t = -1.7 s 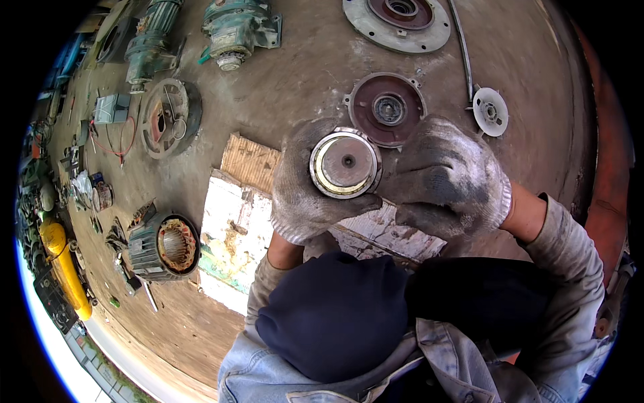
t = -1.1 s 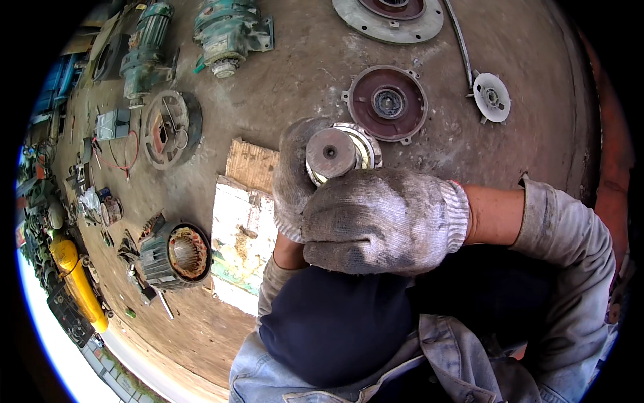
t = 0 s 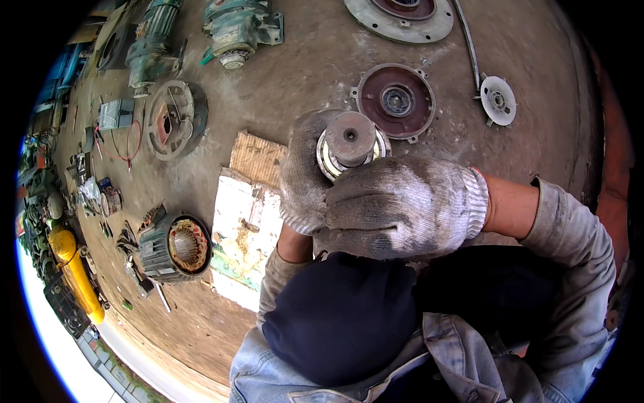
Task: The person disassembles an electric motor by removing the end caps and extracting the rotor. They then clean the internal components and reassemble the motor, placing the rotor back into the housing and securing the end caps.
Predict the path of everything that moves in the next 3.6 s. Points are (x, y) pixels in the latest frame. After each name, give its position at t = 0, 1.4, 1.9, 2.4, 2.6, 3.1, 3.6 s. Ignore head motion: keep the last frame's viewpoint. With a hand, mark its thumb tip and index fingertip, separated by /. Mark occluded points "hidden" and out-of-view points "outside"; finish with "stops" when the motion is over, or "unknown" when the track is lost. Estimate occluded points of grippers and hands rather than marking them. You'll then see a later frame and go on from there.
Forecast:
motor rotor with shaft and bearings: (352, 151) (351, 115) (373, 121) (431, 168) (424, 172) (431, 172) (430, 175)
left hand: (370, 174)/(331, 118) (366, 140)/(313, 89) (392, 143)/(343, 75) (475, 195)/(485, 157) (455, 194)/(457, 146) (451, 191)/(453, 146) (441, 198)/(447, 145)
right hand: (375, 249)/(331, 235) (418, 56)/(405, 35) (428, 100)/outside (503, 197)/(499, 181) (491, 179)/(486, 166) (478, 182)/(472, 149) (471, 181)/(466, 150)

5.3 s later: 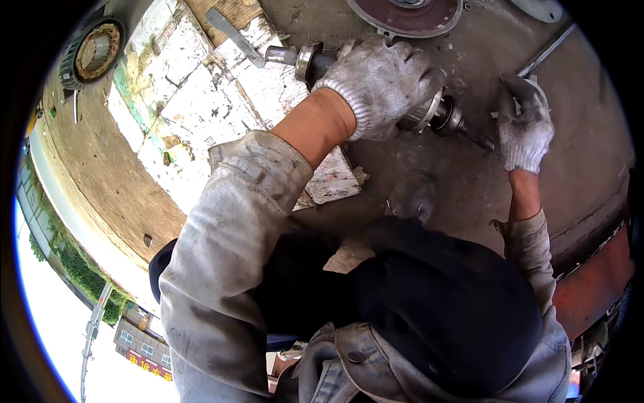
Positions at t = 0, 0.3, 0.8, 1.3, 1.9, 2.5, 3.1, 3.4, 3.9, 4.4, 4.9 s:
motor rotor with shaft and bearings: (382, 89) (386, 90) (392, 84) (392, 84) (391, 90) (392, 84) (387, 84) (380, 86) (373, 99) (374, 100) (376, 93)
left hand: (382, 113)/(427, 77) (393, 114)/(431, 74) (399, 113)/(429, 79) (399, 112)/(432, 76) (399, 114)/(433, 72) (403, 114)/(432, 71) (307, 68)/(305, 47) (309, 60)/(302, 61) (309, 64)/(305, 60) (313, 63)/(309, 63) (311, 66)/(308, 67)
right hand: (469, 104)/(476, 83) (455, 132)/(470, 97) (441, 127)/(457, 88) (455, 126)/(453, 93) (496, 73)/(496, 56) (438, 119)/(453, 77) (443, 121)/(456, 77) (389, 102)/(396, 57) (324, 112)/(309, 80) (322, 110)/(314, 78) (330, 108)/(339, 76)

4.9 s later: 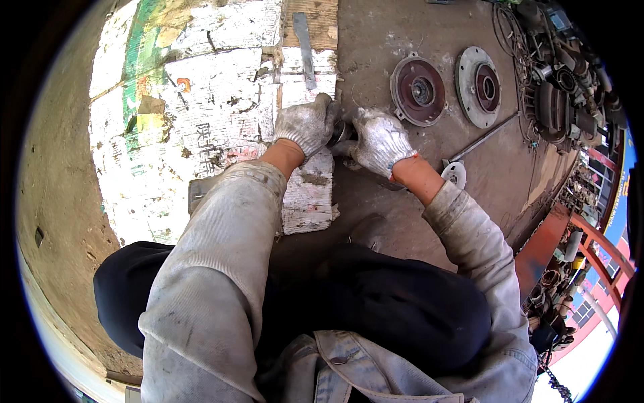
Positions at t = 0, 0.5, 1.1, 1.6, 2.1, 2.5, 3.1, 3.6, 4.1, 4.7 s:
motor rotor with shaft and bearings: (377, 149) (371, 151) (383, 164) (366, 157) (362, 161) stops
large gray flanged end cap: (480, 87) (480, 87) (480, 87) (480, 87) (480, 86) (473, 91) (466, 91) stops
left hand: (334, 109)/(323, 107) (332, 107)/(321, 107) (329, 104)/(317, 105) (312, 102)/(304, 105) (309, 105)/(304, 106) (314, 112)/(304, 108) (317, 108)/(309, 106) (309, 102)/(304, 102) (316, 104)/(309, 102) (310, 106)/(303, 104)
right hand: (340, 147)/(353, 126) (341, 149)/(346, 127) (361, 161)/(360, 132) (459, 119)/(470, 113) (470, 102)/(472, 100) (460, 102)/(462, 99) (465, 99)/(465, 97) (464, 93)/(462, 92) (463, 95)/(466, 90) (467, 97)/(468, 95)

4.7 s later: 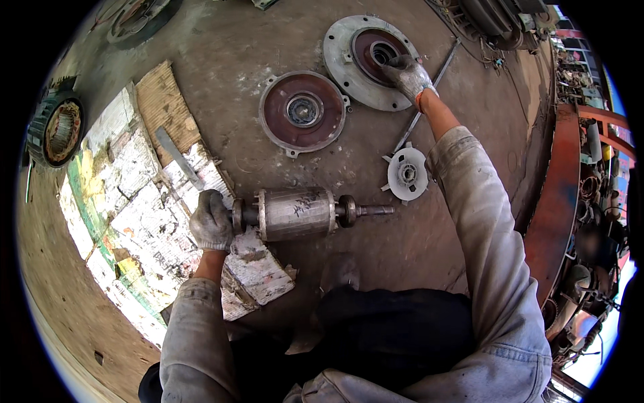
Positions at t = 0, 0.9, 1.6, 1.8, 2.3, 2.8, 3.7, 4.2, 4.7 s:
large gray flanged end cap: (372, 61) (372, 63) (370, 66) (374, 60) (358, 34) (335, 38) (334, 37) (328, 34) (333, 37)
left hand: (218, 195)/(216, 194) (212, 197)/(215, 197) (217, 197)/(217, 198) (229, 200)/(216, 199) (219, 196)/(219, 197) (221, 194)/(223, 195) (220, 193)/(222, 193) (224, 173)/(219, 169) (290, 102)/(292, 84)
right hand: (381, 67)/(385, 62) (409, 82)/(407, 70) (416, 78)/(408, 78) (423, 73)/(420, 71) (411, 50)/(416, 42) (401, 49)/(406, 38) (393, 53)/(401, 39) (370, 45)/(386, 32) (370, 49)/(382, 36)

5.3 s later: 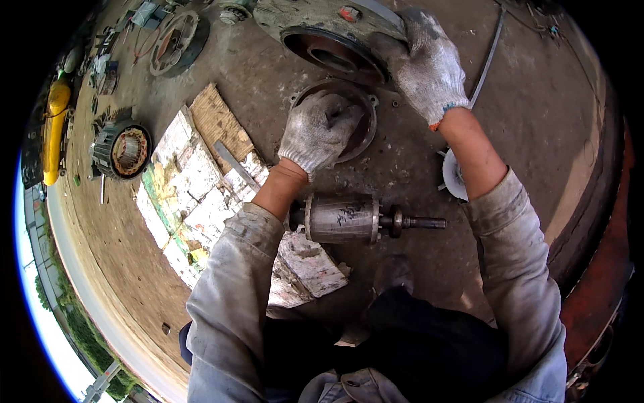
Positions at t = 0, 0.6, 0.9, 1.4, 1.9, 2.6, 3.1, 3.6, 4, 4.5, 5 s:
large gray flanged end cap: (332, 35) (335, 36) (333, 37) (329, 29) (325, 25) (312, 25) (311, 28) (313, 31) (309, 31) (298, 25) (297, 23)
left hand: (355, 115)/(346, 105) (338, 97)/(335, 65) (335, 92)/(331, 76) (350, 37)/(346, 55) (341, 22)/(351, 35) (265, 109)/(303, 80) (270, 106)/(280, 105) (319, 58)/(308, 65) (316, 59)/(309, 57) (300, 54)/(284, 64) (292, 60)/(287, 45)
right hand: (373, 26)/(385, 14) (374, 25)/(386, 13) (374, 25)/(386, 14) (371, 32)/(382, 12) (352, 18)/(372, 6) (339, 22)/(358, 7) (343, 20)/outside (337, 15)/(361, 11) (330, 15)/(353, 8) (324, 8)/outside (320, 2)/outside

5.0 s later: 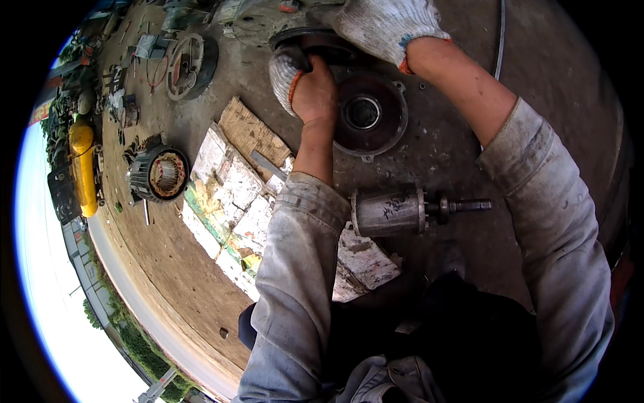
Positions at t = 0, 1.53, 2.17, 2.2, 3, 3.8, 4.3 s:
large gray flanged end cap: (302, 24) (431, 31) (451, 41) (452, 41) (459, 43) (466, 51) (466, 51)
left hand: (309, 60)/(299, 46) (435, 69)/(429, 66) (454, 76)/(453, 67) (455, 77)/(454, 69) (465, 86)/(465, 80) (338, 147)/(336, 166) (346, 107)/(342, 101)
right hand: (315, 0)/outside (481, 13)/outside (505, 40)/(514, 31) (508, 41)/(516, 31) (518, 42)/(525, 23) (523, 24)/(524, 19) (427, 131)/(421, 121)

